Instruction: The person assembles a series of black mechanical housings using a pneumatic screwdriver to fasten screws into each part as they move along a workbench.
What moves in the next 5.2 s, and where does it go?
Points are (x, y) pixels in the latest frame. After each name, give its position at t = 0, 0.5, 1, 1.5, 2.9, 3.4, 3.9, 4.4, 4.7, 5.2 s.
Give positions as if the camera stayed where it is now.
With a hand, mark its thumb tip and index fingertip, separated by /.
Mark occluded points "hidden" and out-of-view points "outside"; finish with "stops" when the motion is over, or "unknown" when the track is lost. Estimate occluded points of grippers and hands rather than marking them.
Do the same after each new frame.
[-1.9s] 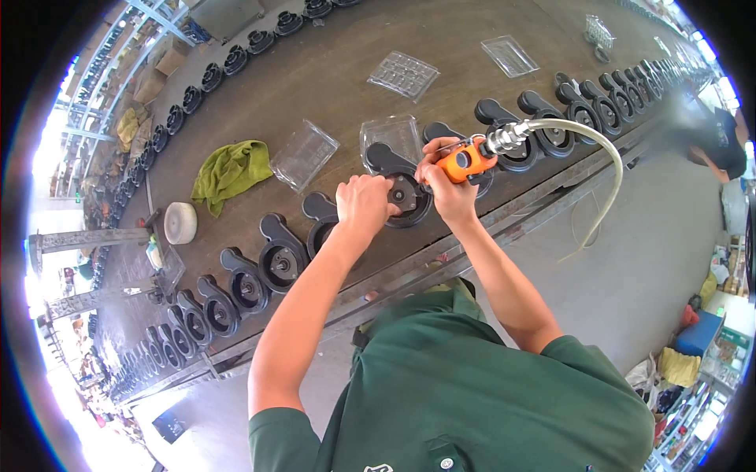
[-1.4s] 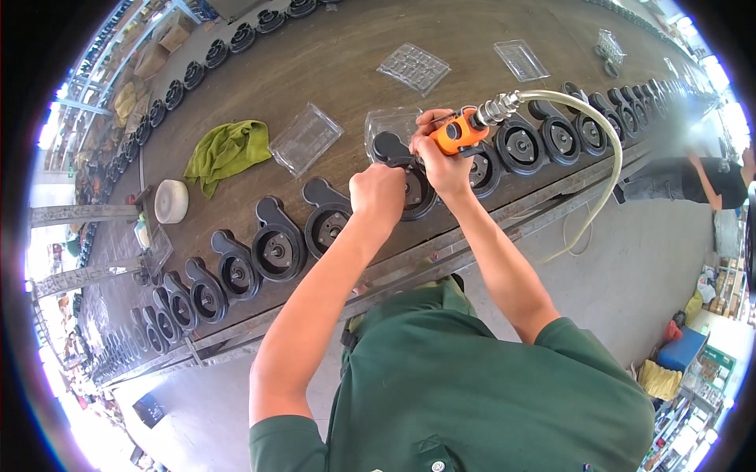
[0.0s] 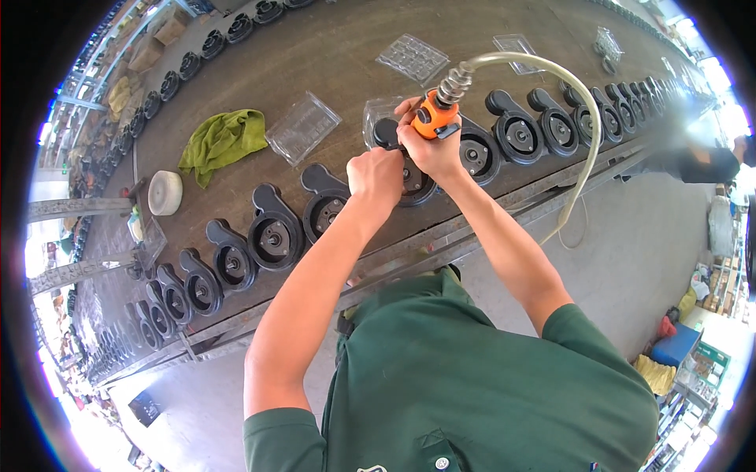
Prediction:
orange pneumatic screwdriver with air hose: (435, 113) (476, 147) (468, 152) (469, 151) (441, 136) (441, 136) (419, 138) (415, 140) (415, 138) (428, 158)
left hand: (399, 190)/(388, 177) (399, 186)/(388, 173) (400, 186)/(390, 173) (408, 200)/(400, 155) (408, 212)/(371, 161) (407, 210)/(371, 160) (405, 210)/(372, 163) (407, 210)/(372, 162) (408, 209)/(372, 163) (409, 212)/(380, 154)
right hand: (402, 126)/(404, 117) (435, 152)/(437, 139) (425, 158)/(430, 145) (427, 156)/(428, 139) (403, 145)/(403, 128) (403, 144)/(404, 129) (384, 153)/(384, 138) (380, 160)/(383, 145) (379, 158)/(383, 145) (388, 164)/(390, 149)

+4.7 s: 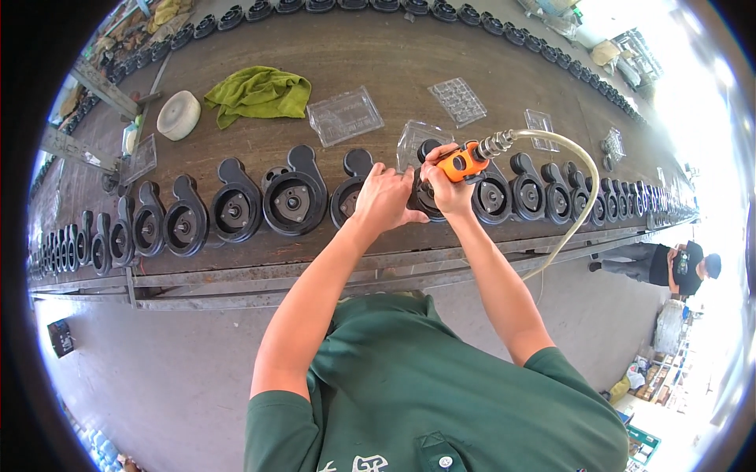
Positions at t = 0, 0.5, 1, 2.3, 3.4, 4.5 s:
orange pneumatic screwdriver with air hose: (462, 163) (469, 182) (496, 189) (507, 199) (493, 188) (495, 156)
left hand: (424, 222)/(407, 171) (424, 225)/(419, 165) (422, 224)/(414, 164) (423, 225)/(414, 165) (423, 224)/(415, 167) (428, 235)/(439, 207)
right hand: (424, 167)/(433, 157) (433, 174)/(441, 163) (457, 180)/(465, 166) (476, 189)/(483, 177) (459, 186)/(467, 177) (461, 152)/(467, 143)

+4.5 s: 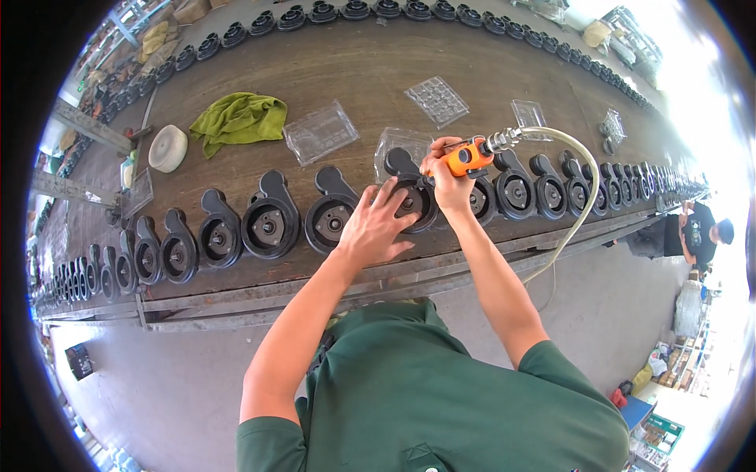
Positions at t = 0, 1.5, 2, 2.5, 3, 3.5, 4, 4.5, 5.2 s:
orange pneumatic screwdriver with air hose: (467, 157) (575, 217) (566, 197) (555, 188) (524, 172) (521, 155) (507, 157) (500, 149) (513, 156)
left hand: (408, 246)/(416, 217) (454, 216)/(450, 201) (440, 213)/(452, 195) (461, 216)/(455, 185) (461, 217)/(447, 201) stops
right hand: (430, 158)/(435, 147) (545, 212)/(551, 196) (542, 199)/(545, 184) (526, 187)/(532, 170) (498, 168)/(502, 160) (495, 154)/(499, 146) (482, 157)/(484, 151) (477, 156)/(478, 149) (487, 161)/(488, 151)

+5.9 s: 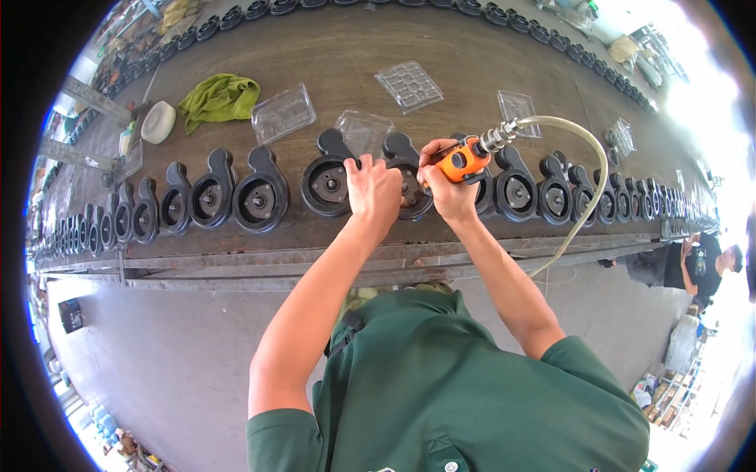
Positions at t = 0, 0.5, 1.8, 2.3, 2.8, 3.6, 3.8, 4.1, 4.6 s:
orange pneumatic screwdriver with air hose: (462, 162) (454, 167) (431, 149) (425, 152) (471, 169) (458, 178) (459, 167) (459, 132) (459, 137)
left hand: (397, 199)/(387, 189) (400, 199)/(387, 185) (397, 198)/(384, 192) (398, 197)/(386, 192) (398, 197)/(389, 195) (399, 196)/(385, 192) (399, 196)/(388, 192) (414, 199)/(402, 189) (416, 199)/(399, 187)
right hand: (424, 167)/(426, 153) (418, 174)/(420, 159) (394, 157)/(395, 140) (388, 162)/(388, 147) (435, 169)/(439, 153) (422, 182)/(425, 167) (426, 172)/(426, 153) (423, 136)/(426, 120) (424, 139)/(427, 124)

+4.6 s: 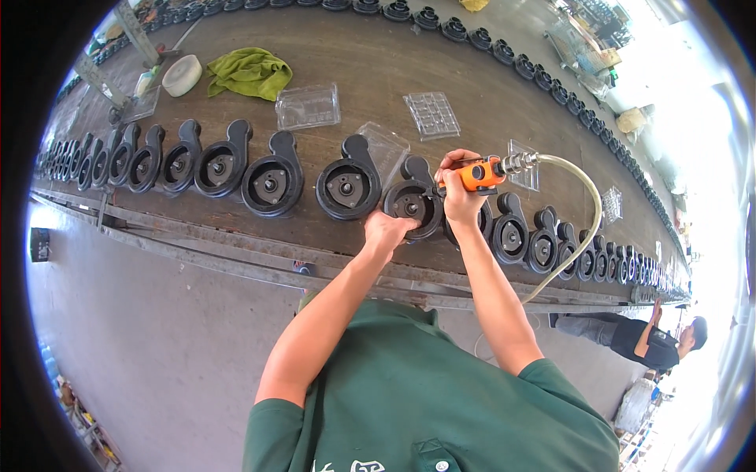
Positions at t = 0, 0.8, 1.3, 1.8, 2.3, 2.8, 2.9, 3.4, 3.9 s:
orange pneumatic screwdriver with air hose: (477, 175) (475, 169) (455, 176) (433, 177) (515, 248) (561, 270) (563, 268) (563, 250) (527, 216)
left hand: (417, 222)/(402, 207) (416, 221)/(405, 207) (418, 222)/(398, 204) (397, 198)/(402, 195) (417, 247)/(418, 259) (451, 228)/(456, 204) (450, 229)/(453, 204) (448, 232)/(457, 202) (450, 233)/(451, 209)
right hand: (445, 168)/(452, 156) (442, 166)/(448, 153) (419, 175)/(425, 160) (399, 183)/(402, 170) (484, 217)/(500, 204) (542, 257)/(552, 248) (544, 257)/(552, 248) (542, 239)/(551, 229) (503, 205)/(512, 197)

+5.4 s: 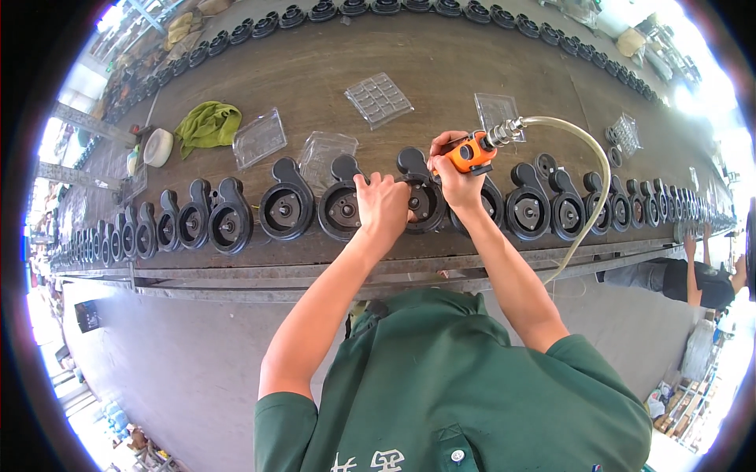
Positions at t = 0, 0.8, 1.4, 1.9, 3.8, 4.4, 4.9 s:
orange pneumatic screwdriver with air hose: (469, 155) (473, 153) (442, 144) (447, 144) (458, 187) (459, 185) (442, 166)
left hand: (409, 217)/(401, 199) (409, 217)/(401, 198) (409, 216)/(399, 201) (407, 215)/(399, 201) (406, 211)/(401, 198) (415, 221)/(403, 222) (414, 212)/(404, 210)
right hand: (434, 155)/(438, 143) (439, 153)/(441, 144) (413, 155)/(412, 142) (417, 153)/(416, 142) (424, 196)/(427, 182) (425, 190)/(427, 176) (405, 170)/(407, 158)

